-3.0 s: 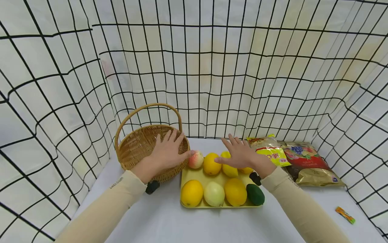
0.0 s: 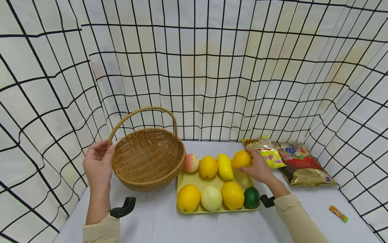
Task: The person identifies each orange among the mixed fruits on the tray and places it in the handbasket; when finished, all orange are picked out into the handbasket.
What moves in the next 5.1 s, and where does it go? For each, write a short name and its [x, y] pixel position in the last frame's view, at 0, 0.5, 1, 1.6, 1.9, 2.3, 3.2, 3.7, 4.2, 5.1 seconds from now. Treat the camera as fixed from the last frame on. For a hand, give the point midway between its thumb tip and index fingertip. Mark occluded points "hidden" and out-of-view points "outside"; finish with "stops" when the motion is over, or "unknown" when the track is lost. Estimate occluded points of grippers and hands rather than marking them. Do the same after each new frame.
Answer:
orange: [242, 161] [236, 158] [226, 156] [206, 156] [197, 157] [184, 153] [161, 160] [148, 169] [147, 175] [151, 168]
left hand: [104, 143] [109, 146] [111, 150] [113, 152] [112, 153] [110, 152] [109, 158] stops
right hand: [233, 158] [228, 154] [217, 153] [199, 154] [190, 154] [176, 150] [154, 156] [140, 166] [139, 171] [142, 169]

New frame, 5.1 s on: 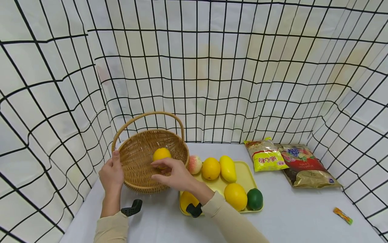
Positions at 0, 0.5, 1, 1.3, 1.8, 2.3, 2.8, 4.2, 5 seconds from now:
orange: [235, 196] [235, 196] [235, 196] [235, 196] [235, 196] [235, 196] [236, 195] [237, 190] [231, 177]
right hand: [145, 170] [167, 174] [194, 179] [207, 180] [224, 179] [234, 180] [227, 187] [226, 187] [222, 174]

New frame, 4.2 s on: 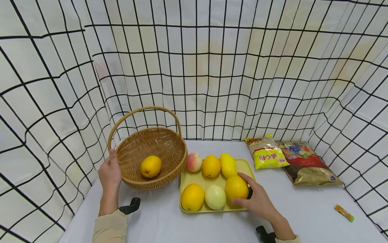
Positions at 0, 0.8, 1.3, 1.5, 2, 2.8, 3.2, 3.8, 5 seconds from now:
orange: [236, 189] [231, 175] [214, 166] [206, 162] [187, 158] [171, 155] [162, 159] [158, 168] [157, 170]
right hand: [227, 184] [222, 172] [206, 163] [197, 159] [178, 155] [160, 152] [151, 156] [147, 165] [164, 162]

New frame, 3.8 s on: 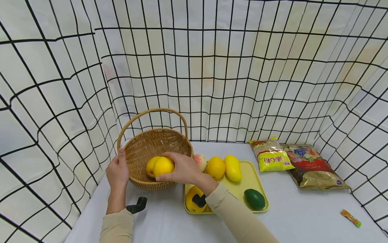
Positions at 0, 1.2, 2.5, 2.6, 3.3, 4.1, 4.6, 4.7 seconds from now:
right hand: [152, 165] [169, 162] [201, 159] [204, 159] [208, 161] [210, 164] stops

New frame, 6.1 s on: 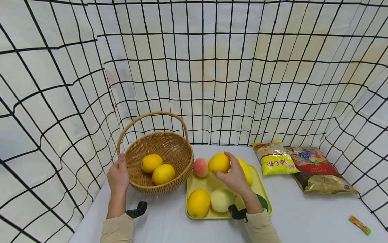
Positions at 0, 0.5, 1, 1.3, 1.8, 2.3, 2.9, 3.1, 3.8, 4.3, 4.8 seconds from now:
orange: [219, 164] [213, 163] [201, 165] [195, 162] [187, 158] [183, 158] [176, 160] [173, 160] [164, 171] [160, 176] [148, 177]
right hand: [212, 161] [207, 160] [196, 161] [190, 159] [182, 156] [177, 155] [168, 157] [164, 157] [156, 167] [157, 167] [160, 165]

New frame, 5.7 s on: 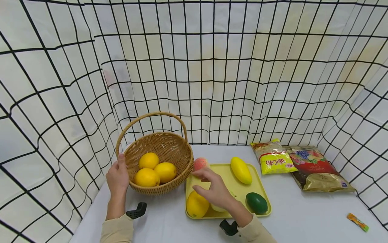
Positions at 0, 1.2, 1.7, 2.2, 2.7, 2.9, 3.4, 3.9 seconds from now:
orange: [197, 205] [199, 204] [200, 204] [201, 202] [202, 195] [203, 192] [202, 187] [200, 180]
right hand: [185, 179] [186, 199] [187, 199] [188, 198] [189, 191] [189, 187] [189, 182] [188, 175]

